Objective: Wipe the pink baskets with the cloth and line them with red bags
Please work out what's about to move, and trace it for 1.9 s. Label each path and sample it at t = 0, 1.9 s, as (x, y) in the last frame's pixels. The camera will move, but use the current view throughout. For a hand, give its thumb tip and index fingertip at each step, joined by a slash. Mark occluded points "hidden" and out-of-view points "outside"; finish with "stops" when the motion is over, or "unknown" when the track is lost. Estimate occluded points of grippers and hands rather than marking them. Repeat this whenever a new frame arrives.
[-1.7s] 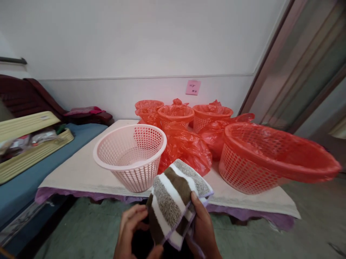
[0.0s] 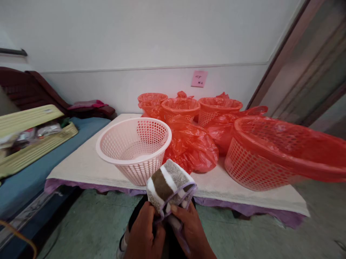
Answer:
brown, grey and white striped cloth: (170, 191) (175, 219)
left hand: (155, 221)/(160, 218) (133, 212)/(145, 208)
right hand: (172, 206)/(172, 186) (206, 199)/(202, 180)

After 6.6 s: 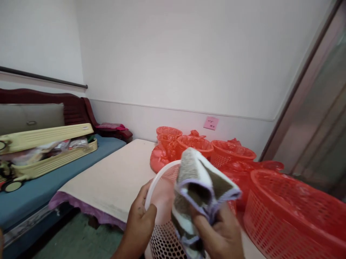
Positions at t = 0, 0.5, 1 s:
brown, grey and white striped cloth: (199, 196) (151, 178) (144, 192)
pale pink perforated basket: (176, 212) (188, 211) (189, 213)
left hand: (157, 204)/(156, 180) (161, 222)/(154, 196) (158, 219)/(155, 200)
right hand: (191, 206)/(192, 197) (162, 202)/(148, 179) (151, 201)/(139, 188)

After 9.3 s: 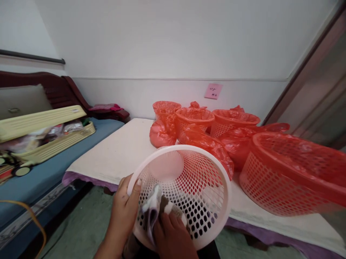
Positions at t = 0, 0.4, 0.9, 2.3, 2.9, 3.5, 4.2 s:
brown, grey and white striped cloth: (159, 212) (152, 190) (169, 188) (152, 208) (161, 197) (166, 182) (151, 214)
pale pink perforated basket: (180, 194) (180, 187) (176, 198) (173, 188) (173, 190) (177, 193) (172, 188)
left hand: (140, 180)/(141, 173) (141, 190)/(139, 185) (134, 196)/(137, 189) (133, 176)/(132, 173) (127, 182)/(129, 178) (140, 194)/(143, 183) (132, 174)/(135, 168)
right hand: (155, 249)/(153, 221) (144, 222)/(143, 199) (171, 193)/(168, 193) (150, 232)/(144, 217) (165, 207)/(158, 206) (166, 187)/(163, 186) (156, 229)/(153, 225)

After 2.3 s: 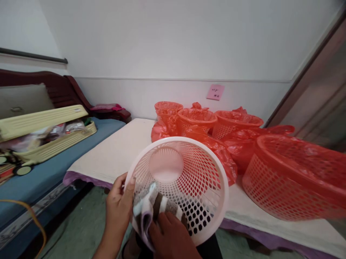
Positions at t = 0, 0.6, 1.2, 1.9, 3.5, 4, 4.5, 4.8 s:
brown, grey and white striped cloth: (154, 210) (163, 199) (168, 183) (154, 217) (149, 201) (167, 215) (145, 194) (155, 198)
pale pink perforated basket: (177, 191) (177, 193) (181, 196) (176, 191) (176, 198) (174, 194) (173, 191) (167, 194)
left hand: (136, 178)/(135, 174) (130, 184)/(131, 179) (143, 196)/(146, 185) (136, 176)/(138, 170) (131, 195)/(132, 194) (134, 177)/(134, 176) (131, 190)/(130, 187) (124, 190)/(125, 188)
right hand: (153, 235)/(146, 220) (167, 210)/(160, 208) (168, 189)/(165, 187) (158, 232)/(155, 228) (152, 211)/(142, 204) (167, 234)/(162, 223) (138, 224)/(135, 203) (159, 212)/(151, 208)

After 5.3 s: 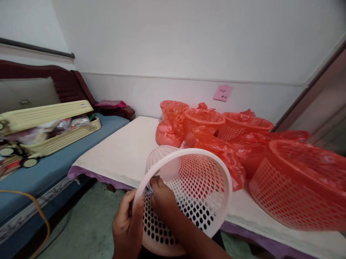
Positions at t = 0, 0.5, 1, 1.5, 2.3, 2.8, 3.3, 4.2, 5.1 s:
brown, grey and white striped cloth: (154, 186) (162, 187) (171, 217) (151, 205) (156, 188) (163, 190) (171, 217) (160, 204) hidden
pale pink perforated basket: (182, 199) (184, 202) (183, 195) (182, 196) (184, 204) (187, 205) (186, 198) (183, 206) (187, 205)
left hand: (142, 197)/(143, 191) (143, 198)/(146, 190) (145, 175)/(145, 172) (136, 195)/(134, 193) (141, 197)/(142, 191) (144, 198)/(147, 191) (143, 177)/(145, 172) (132, 197)/(132, 193) (139, 206)/(140, 199)
right hand: (155, 193)/(150, 181) (165, 196)/(159, 192) (169, 236)/(163, 224) (147, 238)/(142, 216) (162, 197)/(156, 192) (169, 201)/(162, 195) (167, 238)/(163, 228) (167, 220)/(159, 215) unknown

